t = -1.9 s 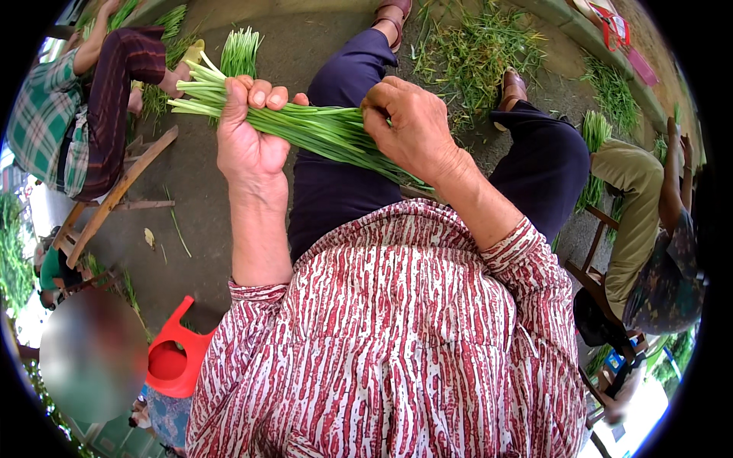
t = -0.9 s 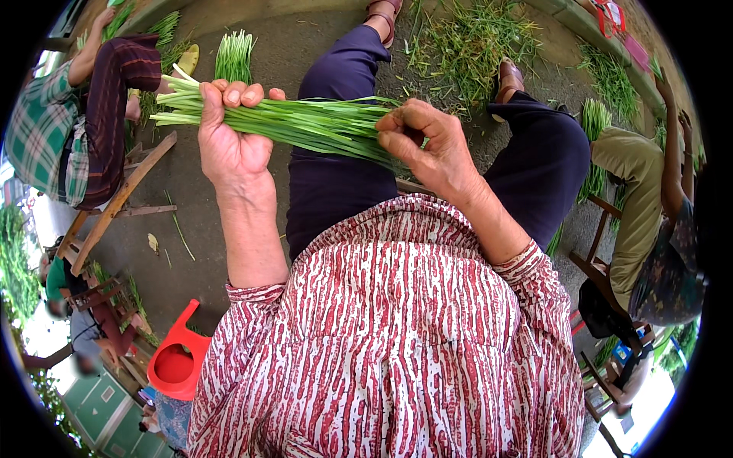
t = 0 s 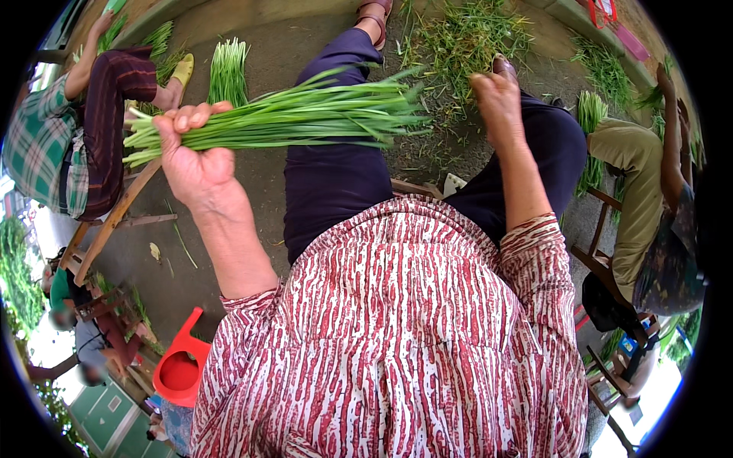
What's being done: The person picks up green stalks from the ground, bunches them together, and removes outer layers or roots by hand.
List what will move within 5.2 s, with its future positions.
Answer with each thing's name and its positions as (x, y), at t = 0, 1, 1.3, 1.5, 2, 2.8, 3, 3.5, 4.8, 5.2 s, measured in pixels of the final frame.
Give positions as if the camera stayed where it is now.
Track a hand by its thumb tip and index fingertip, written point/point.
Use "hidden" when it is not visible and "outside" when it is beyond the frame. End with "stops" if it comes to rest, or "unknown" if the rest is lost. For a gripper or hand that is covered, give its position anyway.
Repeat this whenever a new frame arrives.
bunch of green chives: (275, 119) (273, 125) (273, 124) (274, 125) (274, 125) (273, 128) (273, 127) (273, 142) (264, 171) (263, 174)
left hand: (151, 121)/(172, 124) (149, 141)/(166, 145) (149, 141)/(166, 145) (149, 141)/(166, 144) (150, 140)/(168, 144) (152, 142)/(169, 146) (153, 142)/(170, 146) (153, 153)/(167, 159) (124, 189)/(136, 185) (123, 187)/(135, 182)
right hand: (472, 76)/(473, 88) (434, 131)/(427, 115) (422, 140)/(416, 119) (413, 137)/(411, 123) (408, 146)/(401, 140) (388, 168)/(403, 171) (396, 162)/(394, 172) (437, 121)/(429, 132) (409, 117)/(394, 90) (395, 123)/(391, 119)

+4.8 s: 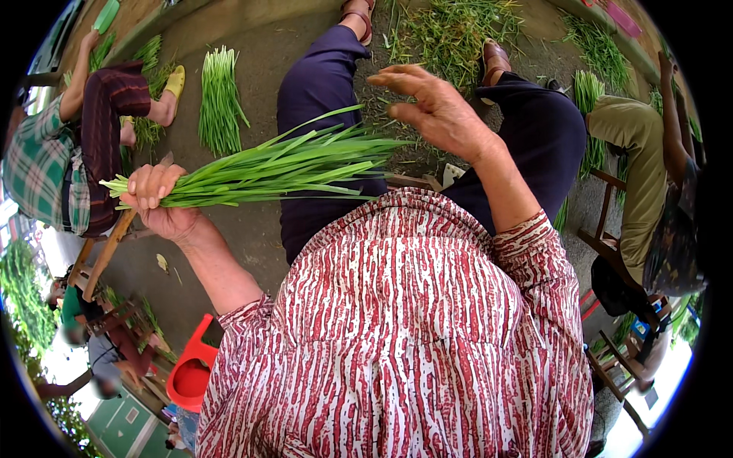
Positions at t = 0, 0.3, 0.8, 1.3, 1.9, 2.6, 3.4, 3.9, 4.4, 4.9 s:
bunch of green chives: (254, 173) (252, 177) (241, 174) (234, 162) (256, 149) (269, 132) (283, 130) (280, 131) (280, 132) (266, 126)
left hand: (119, 202)/(131, 196) (118, 200)/(129, 194) (119, 191)/(133, 188) (126, 173)/(141, 167) (160, 126)/(179, 122) (142, 135)/(162, 139) (189, 171)/(196, 173) (186, 171)/(195, 173) (187, 169)/(197, 171) (188, 190)/(189, 191)
right hand: (395, 106)/(378, 80) (381, 114)/(378, 110) (402, 107)/(403, 108) (468, 85)/(472, 63) (339, 156)/(339, 144) (453, 68)/(452, 82) (455, 103)/(458, 102) (371, 126)/(377, 105) (372, 108)/(368, 107) (476, 86)/(473, 90)

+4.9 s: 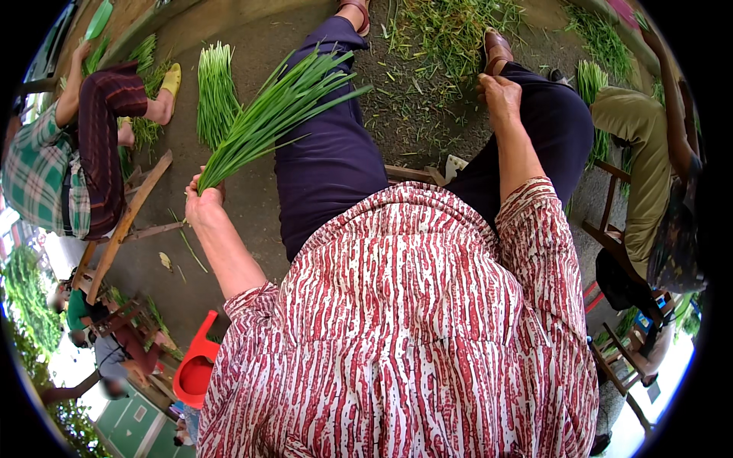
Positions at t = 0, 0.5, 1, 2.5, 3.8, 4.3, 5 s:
bunch of green chives: (266, 120) (269, 121) (274, 122) (282, 127) (280, 152) (273, 155) (277, 118)
left hand: (188, 188)/(190, 188) (189, 189)/(193, 188) (195, 185)/(199, 185) (189, 176)/(197, 180) (170, 174)/(181, 177) (160, 168)/(171, 173) (122, 95)/(134, 97)
right hand: (479, 76)/(477, 80) (445, 94)/(449, 87) (357, 103)/(358, 100) (384, 103)/(386, 102) (398, 94)/(389, 88) (393, 101)/(398, 103) (446, 71)/(441, 79)

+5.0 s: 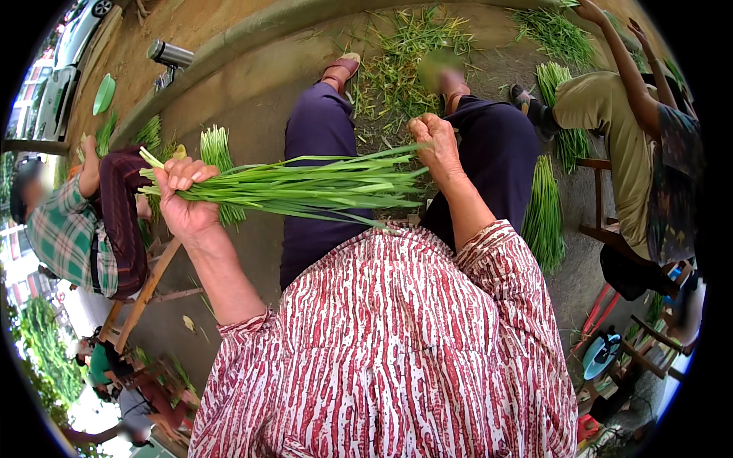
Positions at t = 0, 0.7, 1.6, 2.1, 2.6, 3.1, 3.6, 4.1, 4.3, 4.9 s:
bunch of green chives: (281, 187) (290, 163) (271, 174) (268, 180) (253, 213) (257, 217) (309, 158) (323, 150) (325, 153) (360, 152)
left hand: (154, 170)/(165, 172) (159, 128)/(173, 132) (124, 154)/(147, 151) (123, 180)/(146, 168) (108, 243)/(123, 223) (101, 253)/(115, 231) (266, 110)/(290, 122) (330, 122)/(325, 126) (331, 128)/(324, 137) (353, 114)/(349, 115)
right hand: (414, 122)/(414, 130) (436, 92)/(440, 105) (422, 132)/(419, 130) (405, 181)/(399, 174) (444, 174)/(429, 166) (425, 166)/(425, 148) (330, 200)/(340, 164) (345, 191)/(351, 159) (348, 192)/(358, 169) (375, 169)/(375, 151)

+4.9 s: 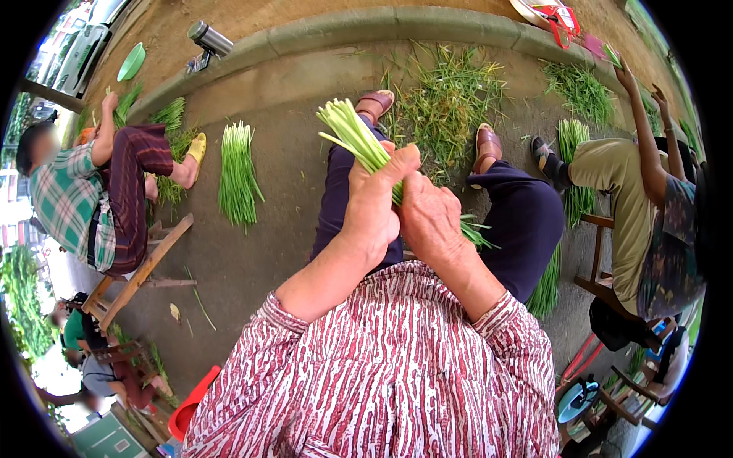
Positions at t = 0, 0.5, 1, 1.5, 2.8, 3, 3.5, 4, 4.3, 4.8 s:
bunch of green chives: (399, 183) (339, 173) (350, 181) (365, 192) (323, 184) (318, 187) (317, 189) (315, 191) (319, 192) (304, 193)
left hand: (402, 147)/(395, 146) (235, 127)/(253, 141) (228, 128)/(242, 142) (248, 121)/(258, 137) (208, 157)/(221, 171) (207, 160)/(219, 173) (207, 161)/(218, 176) (205, 162)/(218, 175) (207, 160)/(220, 173) (190, 172)/(204, 188)
right hand: (407, 201)/(411, 183) (468, 227)/(473, 183) (636, 369)/(574, 367) (598, 451)/(525, 444) (517, 204)/(508, 234) (470, 218)/(464, 217) (444, 209)/(437, 204) (424, 206)/(421, 203) (424, 204)/(429, 206) (470, 183)/(469, 187)

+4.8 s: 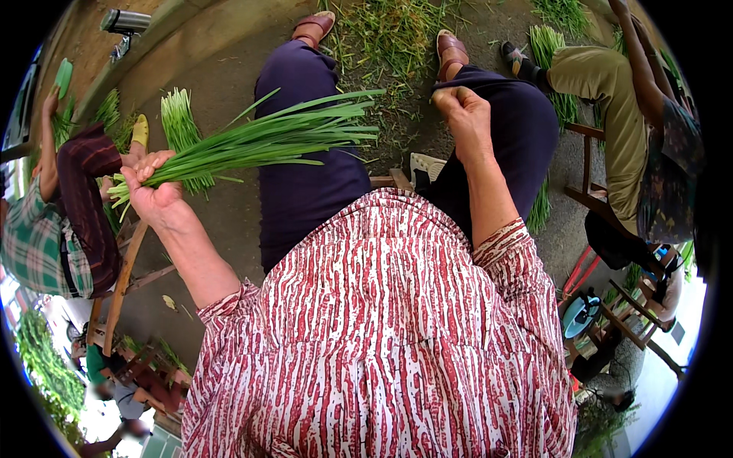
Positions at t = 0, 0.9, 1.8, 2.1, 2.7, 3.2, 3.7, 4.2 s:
bunch of green chives: (245, 142) (238, 149) (232, 154) (229, 156) (236, 155) (133, 180) (254, 151) (252, 151)
left hand: (119, 166)/(136, 176) (111, 179)/(129, 179) (110, 181)/(126, 178) (111, 179)/(126, 177) (113, 176)/(129, 173) (119, 164)/(132, 164) (127, 151)/(139, 159) (132, 155)/(146, 160)
right hand: (437, 92)/(436, 97) (421, 109)/(416, 108) (355, 103)/(357, 103) (360, 97)/(363, 95) (347, 107)/(340, 104) (242, 132)/(244, 120) (459, 95)/(461, 79) (305, 328)/(277, 262)

